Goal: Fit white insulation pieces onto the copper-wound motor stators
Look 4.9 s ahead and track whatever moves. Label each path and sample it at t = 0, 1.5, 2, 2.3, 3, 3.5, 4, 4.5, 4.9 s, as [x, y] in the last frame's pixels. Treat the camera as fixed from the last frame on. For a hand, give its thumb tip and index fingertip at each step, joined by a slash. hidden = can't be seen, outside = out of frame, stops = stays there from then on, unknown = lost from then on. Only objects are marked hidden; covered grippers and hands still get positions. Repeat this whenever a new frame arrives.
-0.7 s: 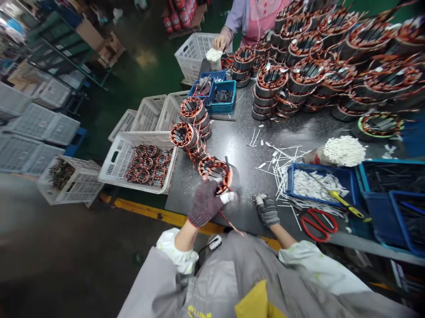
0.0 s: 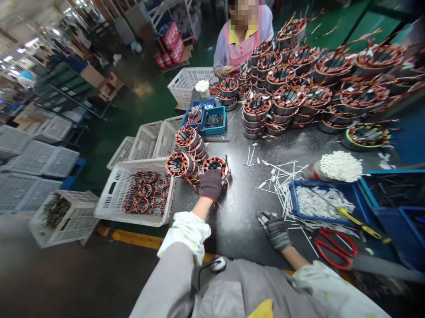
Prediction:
copper-wound stator: [215, 170] [207, 145] stops
copper-wound stator: [256, 106] [256, 106] [256, 106] [256, 106] [255, 104] [262, 147] [256, 161] [248, 169] [250, 171]
yellow-handled screwdriver: [349, 216] [349, 216] [349, 216] [349, 216] [349, 216] [349, 216] [329, 214] [308, 212] [293, 210]
loose white insulation sticks: [280, 181] [290, 169] [289, 182] [286, 178] stops
left hand: [220, 179]/[219, 173] [288, 190]/[287, 179] [280, 158]/[280, 152] [273, 143]/[274, 140] [265, 114]/[256, 112] [300, 178]/[290, 150] [253, 181]/[254, 162] [259, 182]/[247, 177] [250, 176]/[246, 182]

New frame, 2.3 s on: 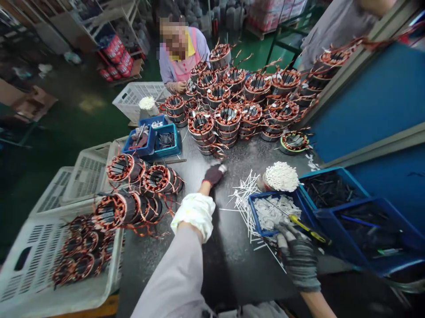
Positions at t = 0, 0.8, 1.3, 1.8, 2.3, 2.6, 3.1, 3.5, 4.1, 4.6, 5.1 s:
copper-wound stator: [201, 125] [201, 127] [203, 188] [206, 196] [200, 207] [202, 210] [201, 210] [200, 210] [199, 207] [198, 204] [197, 204]
yellow-handled screwdriver: [300, 223] [300, 223] [300, 223] [286, 230] [269, 239] [256, 245] [256, 242] [249, 244] [227, 227] [249, 237] [251, 233]
left hand: [227, 164]/[228, 160] [214, 136]/[205, 134] [248, 218]/[233, 188] [207, 221]/[206, 196] [216, 217]/[204, 212] [203, 217]/[202, 221] [201, 217]/[202, 221] [200, 217]/[200, 220] [198, 215]/[197, 219] [196, 211]/[194, 213] [195, 212]/[193, 212]
right hand: [282, 237]/[278, 227] [297, 226]/[295, 217] [305, 229]/[295, 217] unknown

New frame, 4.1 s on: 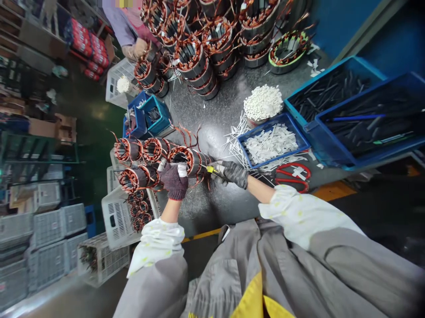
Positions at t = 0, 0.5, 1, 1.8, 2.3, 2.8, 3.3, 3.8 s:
copper-wound stator: [181, 161] [182, 159] [181, 159] [180, 158] [180, 156] [178, 158] [190, 175] [188, 188]
yellow-handled screwdriver: [211, 170] [233, 173] [234, 170] [224, 175] [231, 178] [251, 174] [287, 144] [287, 144]
left hand: [182, 167]/[186, 171] [181, 165]/[185, 167] [182, 166]/[184, 168] [178, 162]/[180, 168] [198, 166]/[189, 161] [193, 162]/[189, 163] [195, 189]/[195, 183] [204, 205]/[185, 192]
right hand: [215, 169]/[209, 168] [239, 177]/[233, 168] [238, 175]/[232, 166] [225, 177]/[223, 174] [236, 183]/[230, 176] [249, 177]/[249, 169] [253, 161]/[250, 152] [196, 169]/[199, 168]

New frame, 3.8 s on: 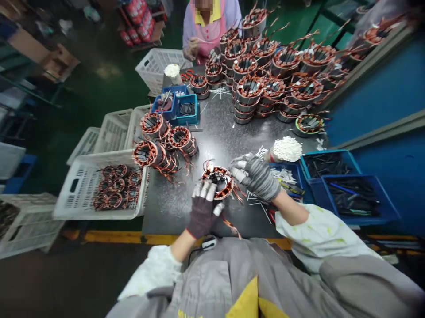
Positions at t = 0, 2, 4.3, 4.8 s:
left hand: [219, 203]/[213, 184] [200, 167]/[196, 154] [221, 174]/[222, 167] [219, 171]/[216, 168]
right hand: [234, 169]/[231, 170] [215, 194]/[210, 192] [299, 168]/[292, 167] unknown

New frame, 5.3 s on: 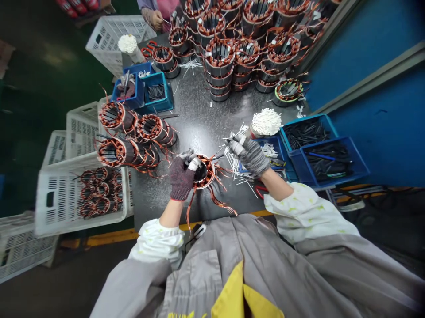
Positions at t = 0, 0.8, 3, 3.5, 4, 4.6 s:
copper-wound stator: [201, 171] [198, 170] [199, 170] [199, 173] [188, 162] [143, 124]
black insulation sleeves: [222, 151] hidden [214, 158] [213, 154] [211, 149] hidden
left hand: [196, 159]/[193, 157] [195, 158]/[191, 154] [197, 159]/[192, 156] [195, 161]/[192, 157] [195, 173]/[191, 166] [192, 169]/[187, 161]

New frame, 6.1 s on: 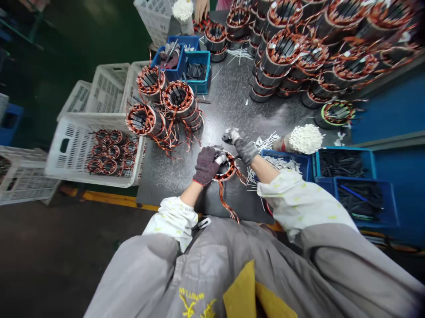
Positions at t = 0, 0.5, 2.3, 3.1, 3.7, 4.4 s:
copper-wound stator: [222, 165] [219, 163] [186, 160] [186, 160] hidden hidden
copper-wound stator: hidden hidden [225, 171] [199, 163] [182, 157] [182, 157]
left hand: [222, 156]/[221, 154] [228, 179]/[225, 165] [223, 162]/[222, 159] [209, 176]/[204, 166] [224, 179]/[225, 171] [212, 168]/[207, 159]

